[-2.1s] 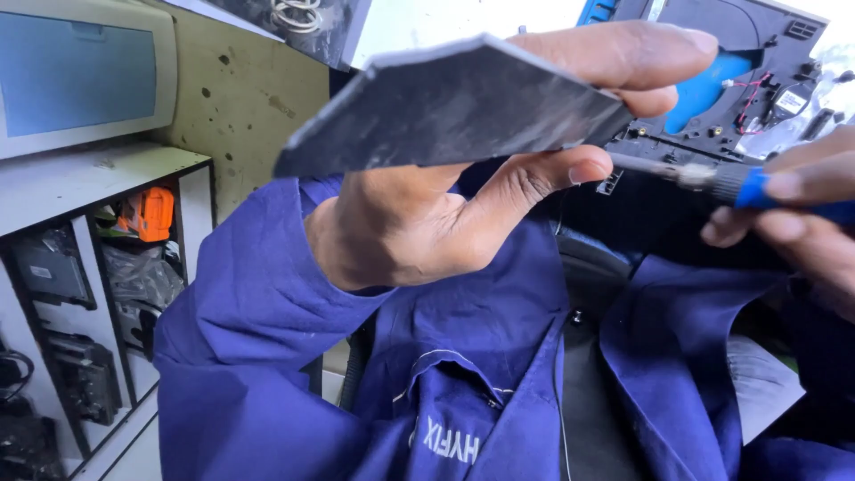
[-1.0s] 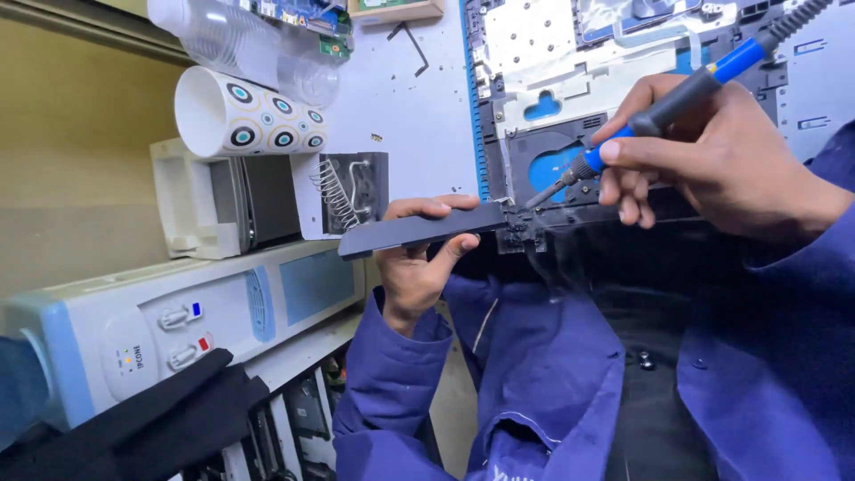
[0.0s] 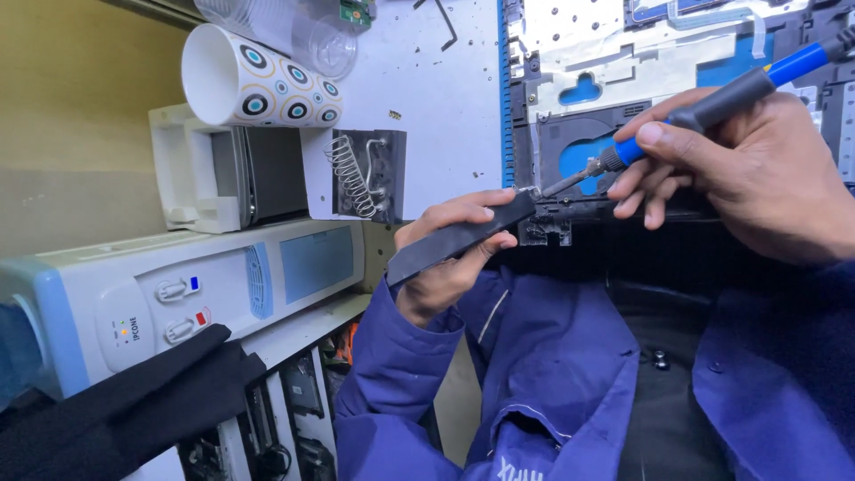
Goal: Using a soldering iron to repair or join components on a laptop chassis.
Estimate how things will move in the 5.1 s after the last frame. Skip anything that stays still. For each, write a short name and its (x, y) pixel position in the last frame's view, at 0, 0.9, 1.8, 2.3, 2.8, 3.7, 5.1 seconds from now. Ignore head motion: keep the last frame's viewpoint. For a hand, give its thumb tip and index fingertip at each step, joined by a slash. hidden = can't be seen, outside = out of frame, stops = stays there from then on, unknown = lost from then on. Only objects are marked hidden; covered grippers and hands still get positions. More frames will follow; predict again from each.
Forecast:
blue and gray soldering iron: (683, 124) (679, 125) (678, 129) (676, 132) (673, 133) (669, 139) (667, 141)
right hand: (636, 129)/(619, 141) (639, 134)/(617, 142) (642, 137)/(618, 143) (639, 145)/(624, 142) (636, 149)/(627, 140) stops

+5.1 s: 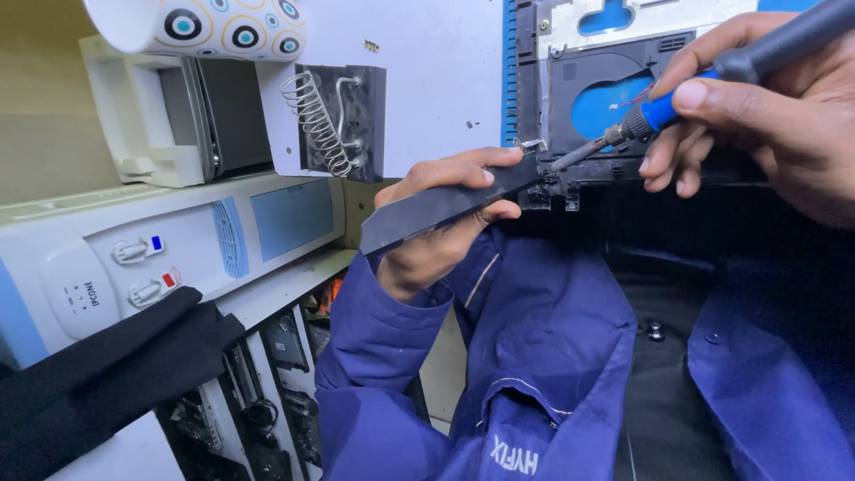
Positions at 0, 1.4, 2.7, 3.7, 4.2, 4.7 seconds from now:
blue and gray soldering iron: (719, 77) (715, 81) (718, 77) (728, 76) (747, 66) (742, 69)
left hand: (513, 210)/(486, 184) (511, 200)/(480, 171) (512, 201)/(472, 172) (516, 198)/(481, 169) stops

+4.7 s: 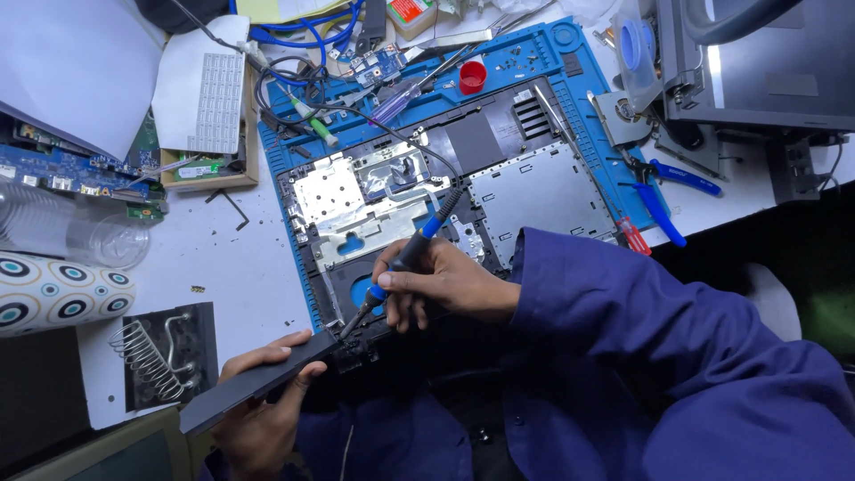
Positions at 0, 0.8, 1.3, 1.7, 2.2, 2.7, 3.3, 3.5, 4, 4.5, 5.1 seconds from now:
black plastic strip: (258, 382) (268, 373) (272, 372) (274, 372) (287, 380) (295, 383) (297, 381) (296, 381) (300, 382) (299, 382) (293, 383)
left hand: (320, 365)/(287, 353) (320, 362)/(286, 351) (323, 364)/(292, 350) (326, 364)/(293, 350) (335, 368)/(305, 355) stops
right hand: (379, 279)/(373, 283) (383, 279)/(378, 282) (386, 280)/(381, 281) (387, 281)/(381, 282) (386, 290)/(383, 285) (386, 294)/(382, 288) (385, 297)/(384, 292) (389, 299)/(387, 292) (393, 294)/(391, 287) stops

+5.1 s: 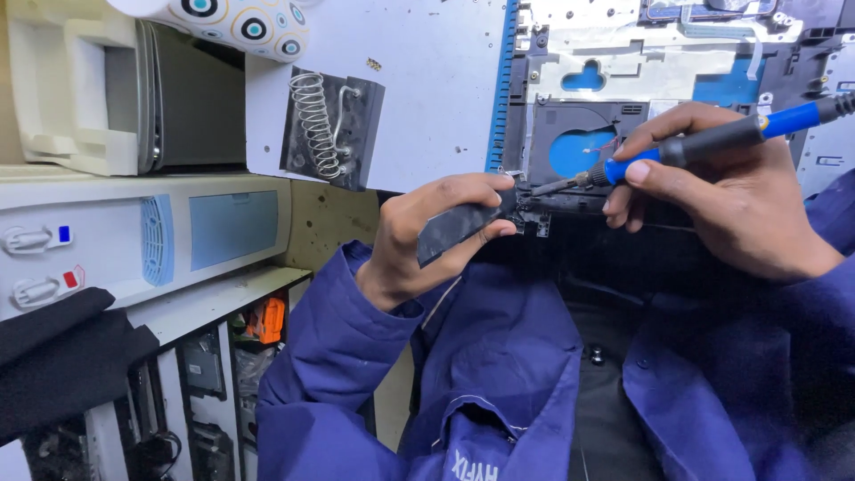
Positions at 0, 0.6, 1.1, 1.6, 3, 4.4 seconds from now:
blue and gray soldering iron: (673, 152) (663, 159) (667, 159) (661, 159) (657, 164) (675, 169)
right hand: (627, 170)/(625, 160) (618, 175)/(615, 169) (623, 174)/(618, 163) (611, 177)/(605, 166) (611, 181)/(606, 170) (627, 188)/(622, 176)

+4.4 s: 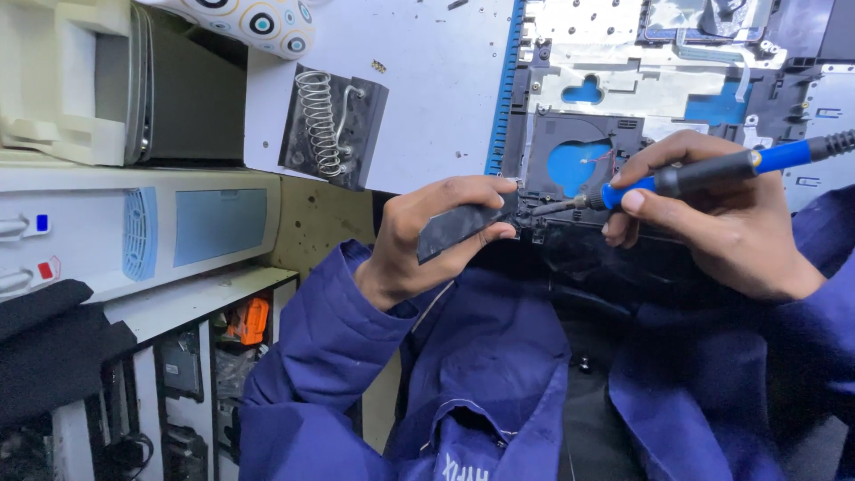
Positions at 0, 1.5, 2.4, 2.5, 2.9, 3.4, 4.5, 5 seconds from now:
blue and gray soldering iron: (669, 182) (662, 215) (656, 218) (656, 217) (663, 213) (654, 225) (668, 220) (666, 216)
left hand: (511, 232)/(498, 205) (517, 230)/(499, 201) (515, 228)/(497, 197) (515, 226)/(497, 195) (515, 227)/(497, 197) (513, 225)/(494, 196) (501, 221)/(477, 194) (502, 222)/(479, 194)
right hand: (622, 197)/(618, 186) (615, 229)/(610, 212) (610, 230)/(605, 213) (610, 228)/(607, 216) (616, 224)/(613, 211) (611, 240)/(608, 231) (617, 229)/(612, 212) (610, 221)/(615, 206)

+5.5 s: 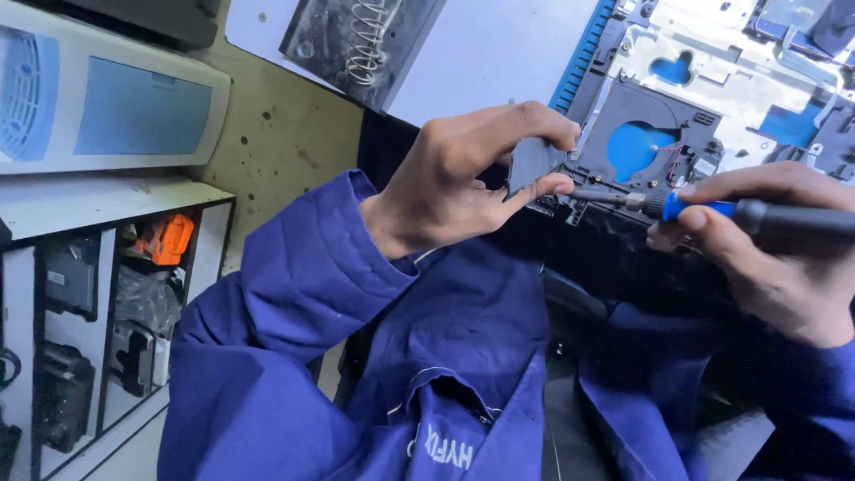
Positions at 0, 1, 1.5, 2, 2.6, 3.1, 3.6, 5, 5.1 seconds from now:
blue and gray soldering iron: (751, 216) (739, 219) (739, 218) (758, 218) (745, 217) (746, 217) (752, 217) (753, 197) (759, 198)
right hand: (676, 205)/(686, 196) (670, 206)/(683, 198) (671, 207)/(679, 197) (686, 219)/(701, 196) (681, 217)/(688, 193) (679, 214)/(688, 190) (686, 215)/(693, 194) (680, 191)/(693, 183) (689, 194)/(697, 182)

